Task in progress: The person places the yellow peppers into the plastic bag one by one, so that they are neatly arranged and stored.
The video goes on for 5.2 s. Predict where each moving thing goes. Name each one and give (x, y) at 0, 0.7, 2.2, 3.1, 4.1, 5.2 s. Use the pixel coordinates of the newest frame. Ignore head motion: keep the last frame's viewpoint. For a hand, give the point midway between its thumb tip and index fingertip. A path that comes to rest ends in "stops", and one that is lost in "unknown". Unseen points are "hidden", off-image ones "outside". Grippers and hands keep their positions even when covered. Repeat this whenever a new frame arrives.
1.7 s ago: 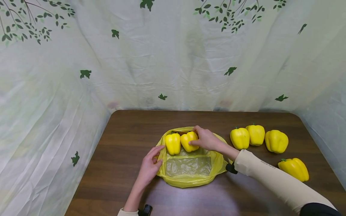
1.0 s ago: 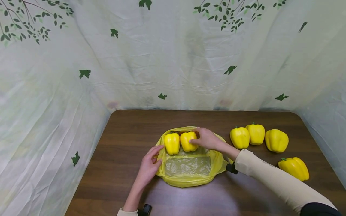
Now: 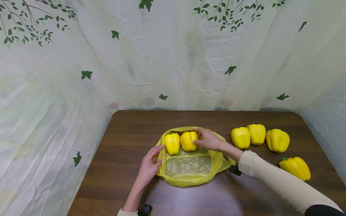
right hand: (189, 137) (193, 138) (222, 152) (240, 159) (263, 159) (288, 161)

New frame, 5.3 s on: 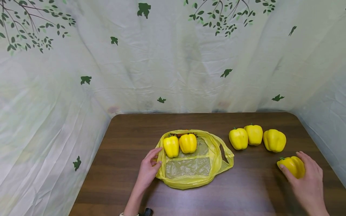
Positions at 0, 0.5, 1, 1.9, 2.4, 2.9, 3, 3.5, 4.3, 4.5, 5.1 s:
yellow bell pepper: (292, 168) (292, 167) (289, 167) (283, 168) (281, 169) (279, 168) (277, 168) (271, 167) (259, 161) (256, 160) (247, 157)
right hand: (284, 159) (287, 159) (287, 161) (280, 162) (279, 162) (278, 162) (276, 162) (269, 162) (257, 156) (254, 154) (245, 152)

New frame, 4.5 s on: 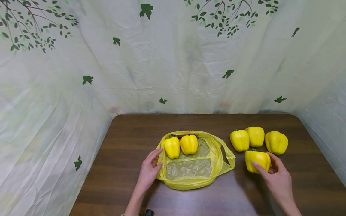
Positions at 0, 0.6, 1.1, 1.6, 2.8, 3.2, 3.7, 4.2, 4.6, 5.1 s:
yellow bell pepper: (258, 161) (249, 158) (241, 156) (235, 155) (220, 149) (217, 148) (213, 146) (209, 144) (208, 143) (206, 143)
right hand: (256, 156) (247, 154) (241, 151) (234, 149) (219, 143) (215, 142) (211, 140) (206, 139) (204, 138) (202, 137)

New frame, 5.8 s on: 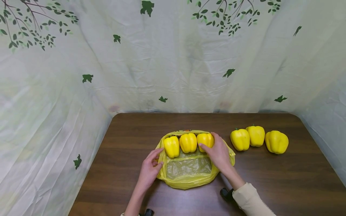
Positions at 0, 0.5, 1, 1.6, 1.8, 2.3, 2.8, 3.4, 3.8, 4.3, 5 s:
right hand: (201, 138) (201, 140) (202, 141) (205, 142) (208, 142) (217, 145) (227, 145) (240, 150) (247, 151) (258, 151) (269, 146)

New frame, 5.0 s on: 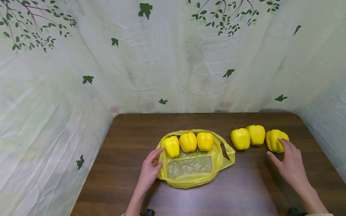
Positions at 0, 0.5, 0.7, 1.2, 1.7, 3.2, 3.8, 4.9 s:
yellow bell pepper: (277, 141) (276, 140) (276, 140) (276, 140) (276, 141) (275, 146) (266, 149) (245, 151)
right hand: (269, 146) (271, 139) (270, 137) (272, 136) (272, 137) (272, 142) (263, 145) (242, 148)

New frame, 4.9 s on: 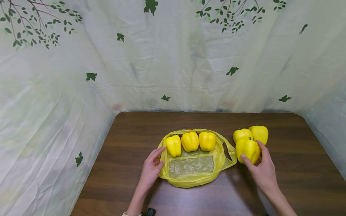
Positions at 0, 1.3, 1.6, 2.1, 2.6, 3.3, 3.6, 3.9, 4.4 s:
yellow bell pepper: (248, 151) (228, 153) (223, 154) (216, 156) (209, 157) (199, 158) (195, 159) (190, 161) (184, 164)
right hand: (245, 148) (226, 150) (220, 151) (213, 153) (207, 154) (196, 155) (191, 157) (187, 158) (181, 160)

